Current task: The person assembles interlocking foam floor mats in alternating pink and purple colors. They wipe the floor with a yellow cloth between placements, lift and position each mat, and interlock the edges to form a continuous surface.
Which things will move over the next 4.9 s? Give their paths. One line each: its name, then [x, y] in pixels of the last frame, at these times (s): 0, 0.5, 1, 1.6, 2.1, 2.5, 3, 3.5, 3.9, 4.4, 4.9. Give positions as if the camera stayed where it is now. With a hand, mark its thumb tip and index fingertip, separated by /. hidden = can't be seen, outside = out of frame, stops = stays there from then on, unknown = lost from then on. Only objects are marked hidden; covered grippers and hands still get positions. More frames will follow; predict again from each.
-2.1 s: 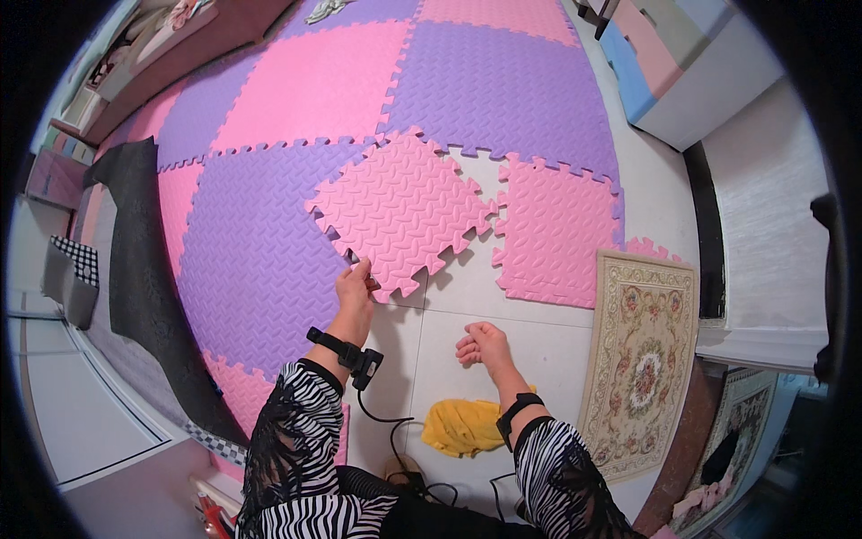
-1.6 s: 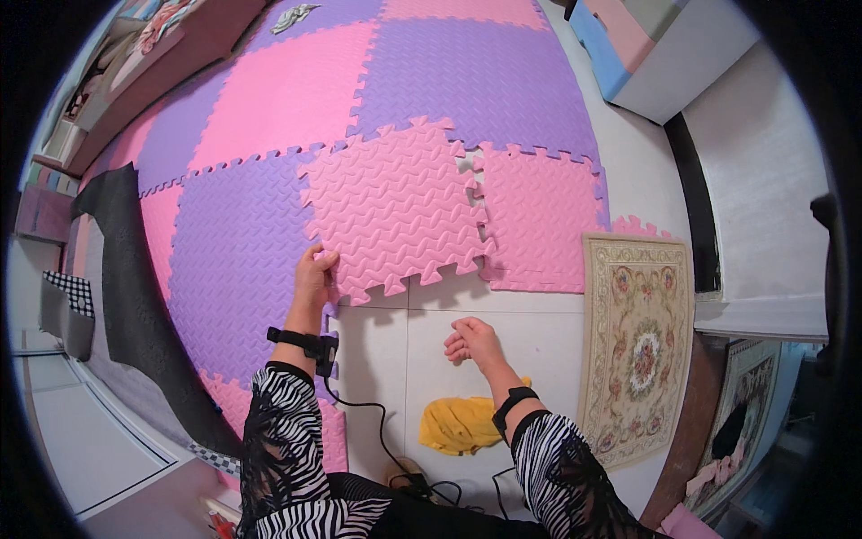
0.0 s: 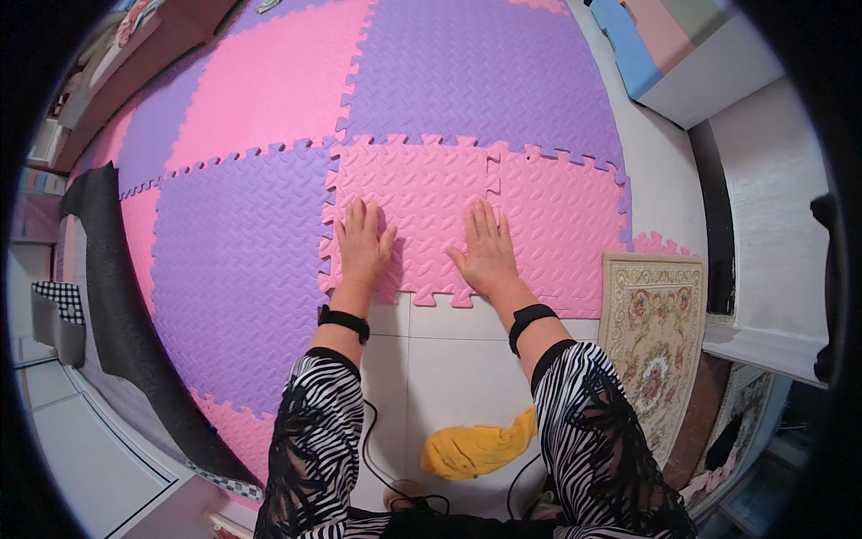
left hand: [393, 229]/[373, 200] [403, 240]/[380, 209] [405, 242]/[382, 211] [407, 243]/[384, 211] [410, 242]/[385, 211] [407, 241]/[383, 210] [407, 238]/[384, 208] [371, 203]/[349, 182] [368, 258]/[340, 230] [387, 294]/[361, 263] [393, 367]/[363, 349]
right hand: [449, 248]/[471, 206] [454, 189]/[480, 152] [458, 231]/[483, 189] [433, 175]/[454, 135] [368, 166]/[378, 128] [335, 186]/[336, 152] [377, 184]/[384, 149] [428, 240]/[438, 198] [428, 239]/[436, 197] [429, 231]/[436, 192] [435, 217]/[442, 182]

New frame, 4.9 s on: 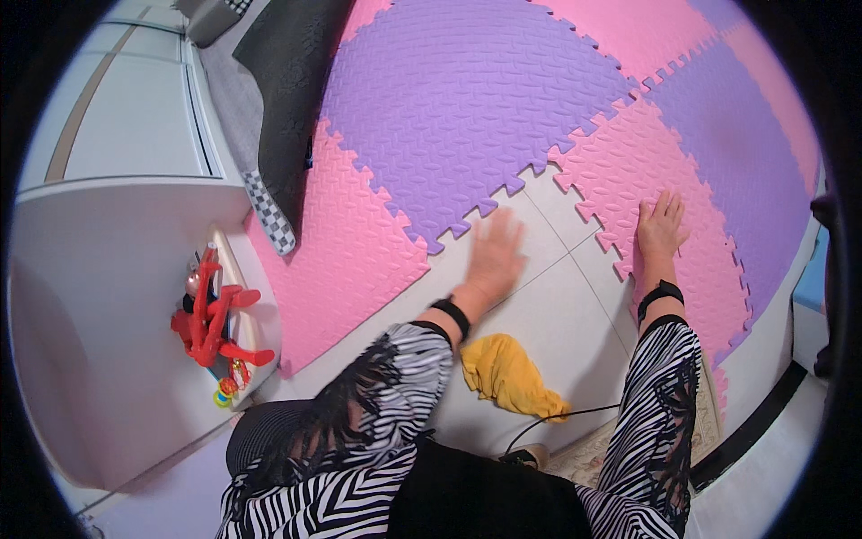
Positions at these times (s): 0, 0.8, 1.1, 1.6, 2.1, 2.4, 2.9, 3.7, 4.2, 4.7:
yellow cloth: [509, 376] [520, 350] [547, 248] [482, 359] [510, 293] [475, 415] [456, 367] [489, 383] [500, 451] [500, 451]
small beige floral rug: [698, 424] [698, 424] [698, 424] [698, 424] [698, 424] [698, 424] [698, 424] [698, 424] [698, 424] [624, 467]
left hand: [523, 260]/[519, 225] [398, 275]/[384, 255] [398, 287]/[388, 261] [386, 284]/[391, 265] [386, 290]/[387, 262] [386, 290]/[389, 262] [423, 270]/[427, 262] [465, 289]/[460, 257] [555, 361]/[561, 355] [634, 413]/[625, 395]
right hand: [643, 204]/[666, 191] [527, 310]/[521, 292] [545, 204]/[559, 179] [432, 382]/[434, 376] [523, 273]/[518, 244] [463, 376]/[455, 366] [463, 329]/[454, 308] [468, 341]/[464, 324] [590, 417]/[590, 410] [533, 500]/[537, 493]

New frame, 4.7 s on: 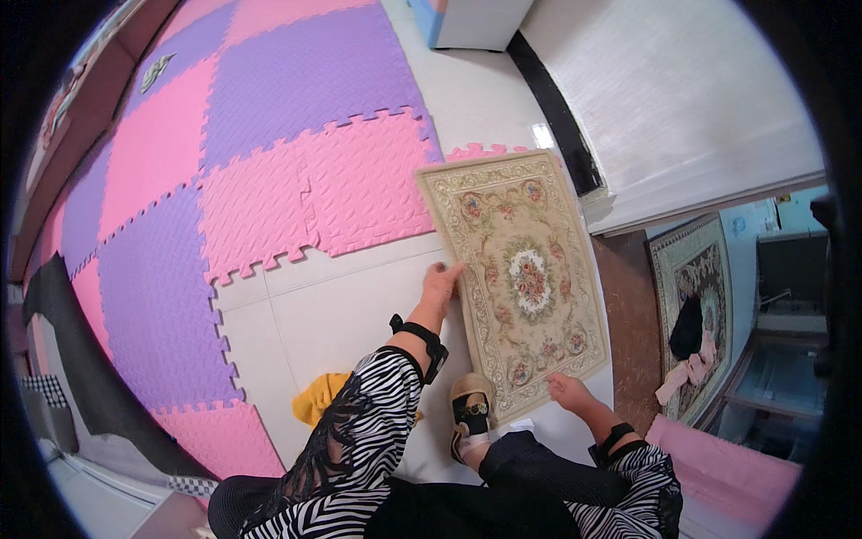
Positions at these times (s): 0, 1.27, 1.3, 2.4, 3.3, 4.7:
small beige floral rug: [529, 280] [647, 310] [667, 303] [671, 202] [505, 61] [695, 42]
left hand: [462, 263]/[451, 266] [479, 315]/[487, 304] [451, 310]/[462, 297] [518, 351]/[513, 274] unknown
right hand: [548, 384]/[546, 376] [687, 319]/[691, 318] [727, 315]/[730, 316] [744, 203]/[739, 171] unknown

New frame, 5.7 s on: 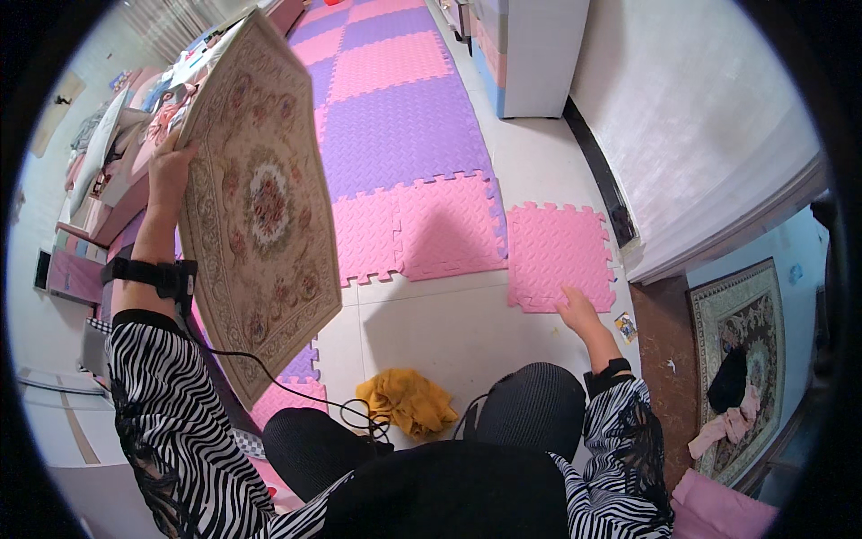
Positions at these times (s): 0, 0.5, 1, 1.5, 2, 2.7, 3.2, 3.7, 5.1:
small beige floral rug: [267, 202] [262, 134] [339, 184] stops
pink foam mat with border strips: [560, 257] [560, 257] [560, 257] [560, 257] [558, 244] [618, 308] [764, 371] [733, 330] [537, 284]
left hand: [196, 141]/[196, 127] [182, 123]/[177, 120] [331, 266]/[331, 268] [366, 335]/[362, 328] [380, 344]/[379, 337] [377, 335]/[376, 328] [371, 326]/[371, 320] [379, 331]/[380, 324] [472, 293]/[468, 296]
right hand: [555, 304]/[564, 286] [551, 328]/[559, 309] [546, 342]/[550, 329] [571, 312]/[573, 314] [587, 289]/[575, 297] [651, 338]/[654, 331] [759, 385]/[764, 386] [740, 353]/[745, 350] [610, 284]/[608, 261]

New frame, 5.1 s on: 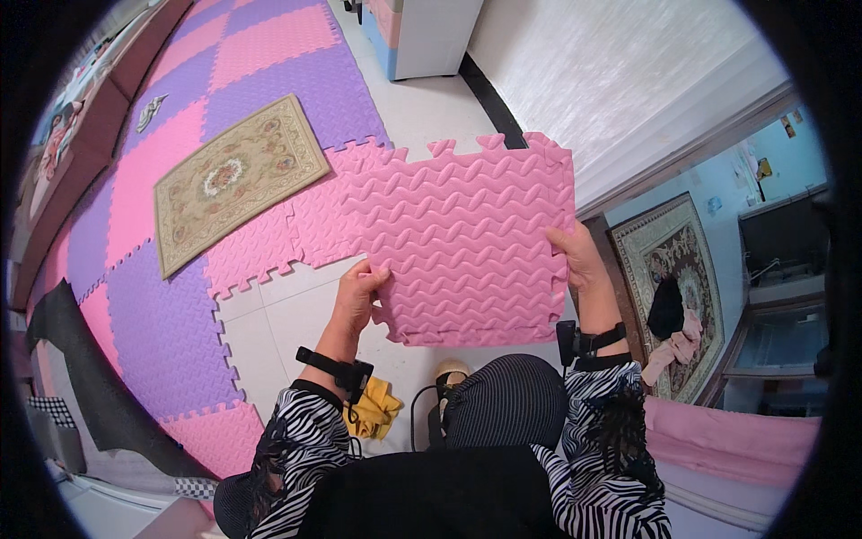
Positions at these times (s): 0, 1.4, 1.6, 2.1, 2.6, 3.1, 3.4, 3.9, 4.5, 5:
yellow cloth: [372, 406] [372, 406] [372, 406] [372, 406] [372, 406] [372, 406] [346, 405] [258, 329] [496, 273] [307, 279]
pink foam mat with border strips: [465, 243] [396, 241] [394, 241] [400, 270] [368, 272] [171, 321] [148, 379] [155, 424] [154, 338] [125, 387]
left hand: [387, 266]/[383, 271] [328, 284]/[327, 293] [329, 286]/[327, 290] [373, 235]/[391, 189] [334, 284]/[332, 276] [150, 395]/[145, 386] [149, 452]/[143, 446] [169, 497]/[165, 493] [148, 411]/[144, 405] [147, 454]/[140, 449]
right hand: [544, 231]/[536, 208] [478, 241]/[469, 224] [472, 244]/[465, 224] [442, 245]/[438, 243] [381, 255]/[385, 246] [331, 306]/[316, 288] [358, 414]/[334, 410] [252, 331]/[244, 325] [499, 266]/[502, 261] [304, 265]/[286, 251]

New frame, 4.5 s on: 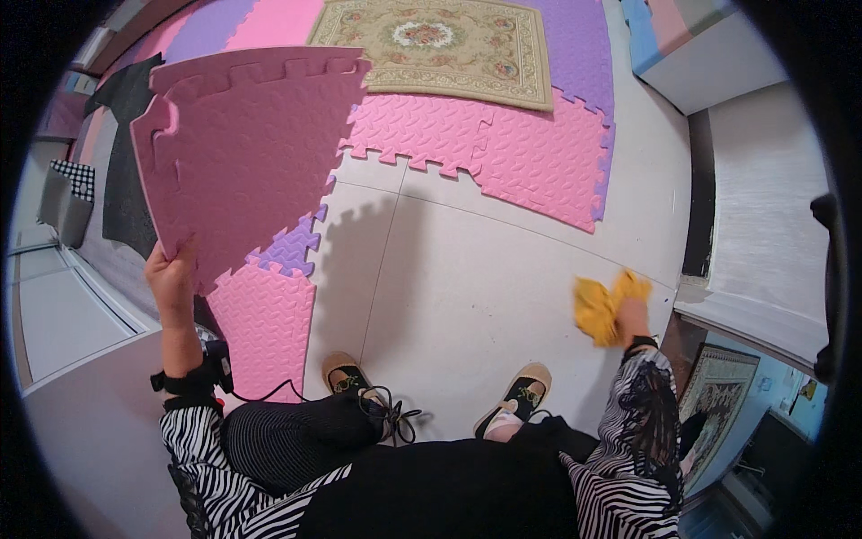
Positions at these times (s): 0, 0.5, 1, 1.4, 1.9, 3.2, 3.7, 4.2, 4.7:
yellow cloth: [607, 307] [470, 196] [413, 281] [586, 348] [516, 248] [442, 300] [586, 275] [555, 229] [606, 244]
pink foam mat with border strips: [245, 155] [173, 196] [182, 238] [244, 155] [221, 165] [228, 171] [261, 104] [371, 56] [418, 101]
left hand: [188, 239]/[186, 229] [158, 289]/[152, 280] [163, 329]/[159, 320] [192, 238]/[189, 230] [183, 239]/[179, 228] [192, 246]/[190, 240] [223, 186]/[221, 173] [297, 126]/[295, 113] [353, 145]/[348, 132]
right hand: [618, 306]/[622, 303] [475, 183]/[462, 154] [400, 297]/[394, 295] [586, 363]/[578, 359] [529, 242]/[516, 231] [432, 292]/[420, 281] [584, 274]/[587, 266] [567, 251]/[562, 229] [624, 248]/[620, 236]

